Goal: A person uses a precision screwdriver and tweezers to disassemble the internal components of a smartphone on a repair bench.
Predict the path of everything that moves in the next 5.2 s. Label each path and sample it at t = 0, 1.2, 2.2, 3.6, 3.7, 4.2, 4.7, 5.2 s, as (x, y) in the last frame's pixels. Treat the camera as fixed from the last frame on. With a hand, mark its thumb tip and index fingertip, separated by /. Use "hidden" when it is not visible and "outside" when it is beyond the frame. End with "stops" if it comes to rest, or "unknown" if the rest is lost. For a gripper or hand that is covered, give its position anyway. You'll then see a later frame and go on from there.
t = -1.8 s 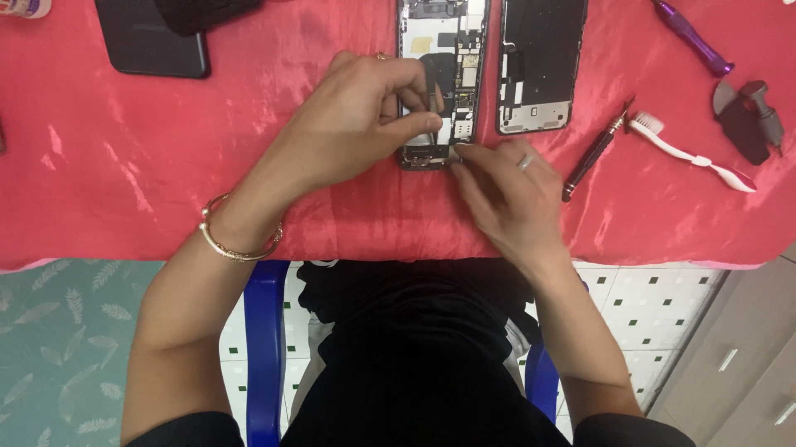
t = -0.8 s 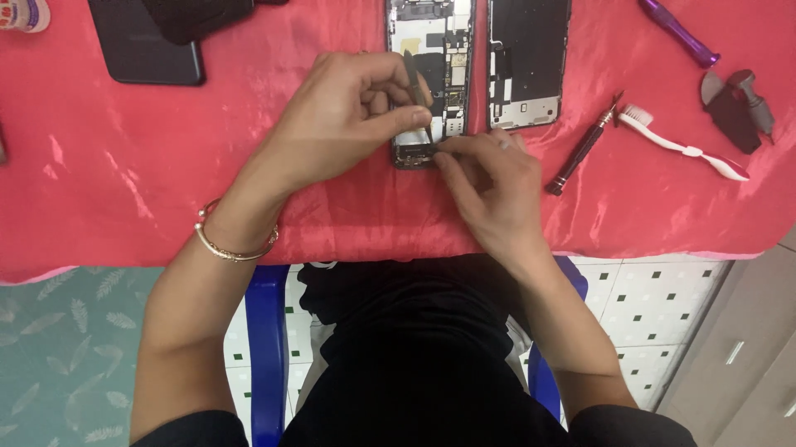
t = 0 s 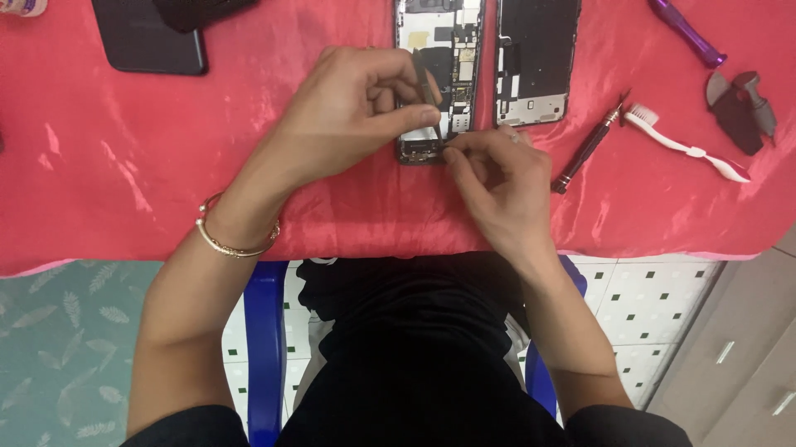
left hand: (439, 114)/(432, 113) (436, 113)/(411, 116) (437, 110)/(417, 112) (436, 111)/(407, 113) (433, 110)/(411, 108) (434, 112)/(420, 111) (433, 114)/(419, 113) (430, 115)/(413, 117)

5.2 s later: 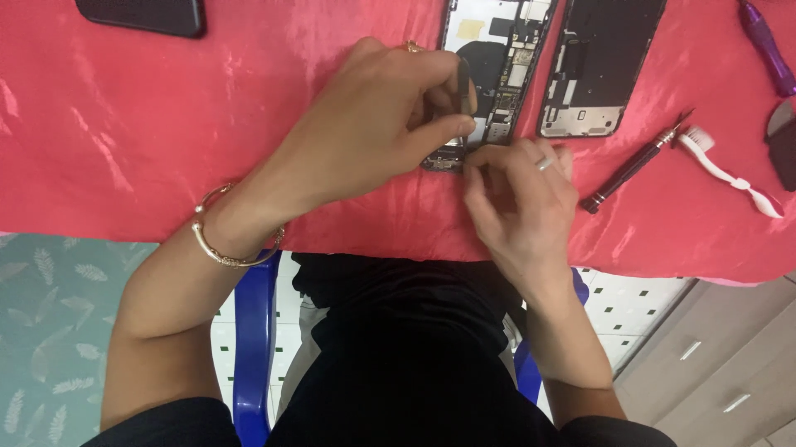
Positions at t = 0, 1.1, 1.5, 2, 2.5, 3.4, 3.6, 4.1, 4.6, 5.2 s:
black precision screwdriver: (636, 163) (636, 163) (636, 163) (636, 163) (643, 161) (599, 194) (599, 192) (558, 151) (555, 150) (547, 173)
left hand: (477, 126)/(456, 126) (479, 125)/(463, 121) (480, 126)/(464, 122) (482, 130)/(467, 126) (482, 128)/(464, 126) (479, 132)/(455, 132) (476, 131)/(442, 130) (472, 133)/(438, 132) (472, 133)/(447, 130) (470, 133)/(435, 130)
right hand: (477, 163)/(472, 169) (484, 165)/(473, 159) (481, 173)/(473, 159) (485, 175)/(473, 161) (611, 162)/(686, 141) (572, 195)/(583, 184) (583, 172)/(587, 186) (539, 131)/(537, 149) (535, 131)/(530, 148) (525, 159)/(522, 165)

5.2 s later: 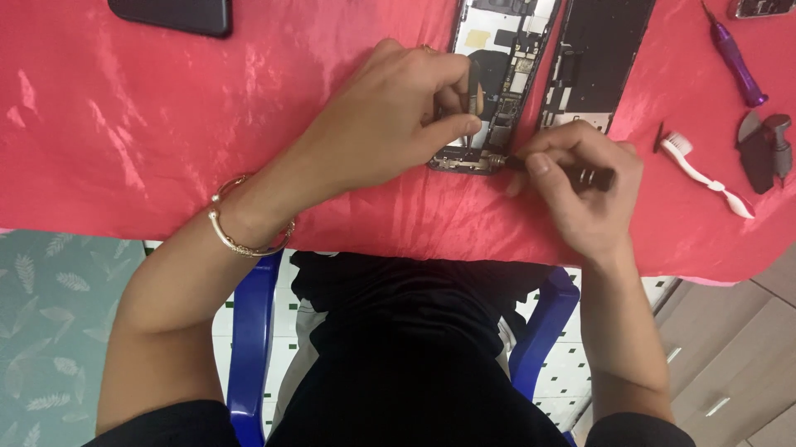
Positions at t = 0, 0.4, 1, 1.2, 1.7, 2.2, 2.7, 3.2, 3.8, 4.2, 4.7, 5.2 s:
black precision screwdriver: (547, 169) (539, 180) (543, 178) (547, 166) (550, 169) (549, 178) (527, 204) (528, 202) (535, 193) (533, 184) (502, 195) (492, 193)
left hand: (480, 128)/(449, 123) (481, 127)/(449, 126) (480, 127)/(447, 125) (479, 127)/(449, 126) (482, 125)/(458, 125) (489, 125)/(473, 122) (486, 122)/(473, 120) (490, 124)/(474, 117) (494, 117)/(478, 117) (489, 118)/(478, 116) (478, 125)/(441, 122) (470, 124)/(437, 123)
right hand: (530, 152)/(526, 159) (527, 161)/(526, 169) (532, 156)/(529, 166) (536, 147)/(531, 157) (534, 154)/(529, 160) (531, 168)/(527, 170) (499, 187)/(508, 182) (502, 187)/(509, 185) (505, 186)/(512, 180) (492, 186)/(499, 177) (497, 191)/(487, 161) (479, 187)/(500, 160)

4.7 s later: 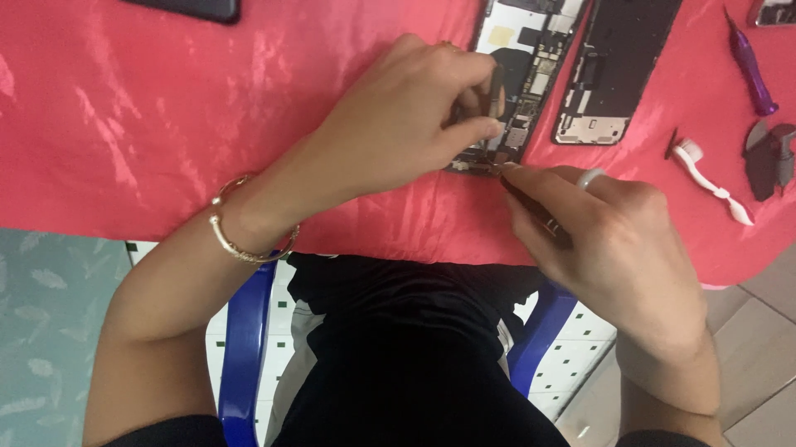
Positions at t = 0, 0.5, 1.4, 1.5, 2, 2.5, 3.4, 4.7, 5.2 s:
black precision screwdriver: (532, 206) (530, 202) (538, 193) (537, 194) (531, 192) (531, 192) (535, 189) (527, 186) (521, 185)
left hand: (503, 130)/(465, 126) (493, 128)/(461, 127) (491, 130)/(461, 125) (496, 132)/(459, 125) (494, 130)/(460, 123) (492, 131)/(456, 125) (488, 126)/(457, 121) (482, 123)/(453, 121) (489, 125)/(450, 122)
right hand: (517, 199)/(509, 167) (500, 194)/(524, 168) (522, 182)/(536, 176) (518, 184)/(527, 170) (516, 180)/(531, 171) (521, 176)/(542, 183) (512, 169)/(546, 176) (510, 159)/(544, 175) (499, 158)/(563, 198)

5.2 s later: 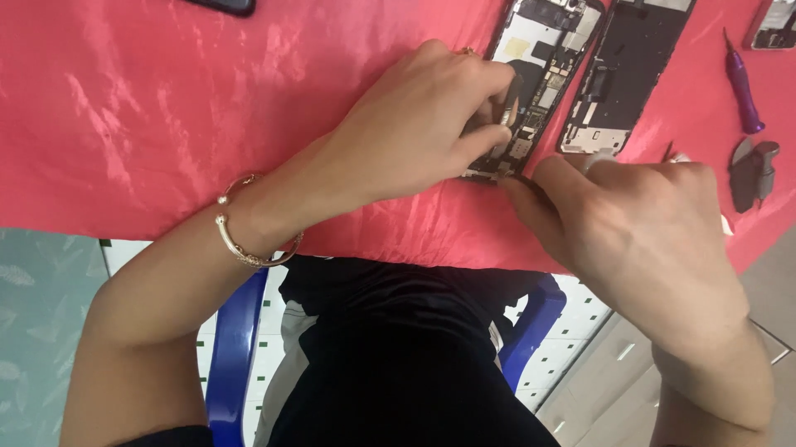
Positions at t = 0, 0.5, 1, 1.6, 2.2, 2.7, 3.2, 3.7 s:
metal tweezers: (507, 112) (506, 112) (509, 43) (463, 12) outside outside outside outside
black precision screwdriver: (537, 195) (531, 194) (531, 202) (527, 203) (527, 204) (528, 208) hidden hidden
left hand: (509, 135)/(473, 130) (505, 133)/(472, 130) (519, 86)/(508, 88) (470, 10)/(426, 45) (453, 1)/(430, 21) (448, 2)/outside (490, 71)/(487, 52) (491, 73)/(489, 63)
right hand: (516, 167)/(580, 209) (509, 168)/(581, 216) (505, 186)/(573, 215) (523, 190)/(550, 195) (490, 188)/(564, 219) (500, 188)/(560, 216) (530, 202)/(498, 185) (520, 188)/(526, 194)

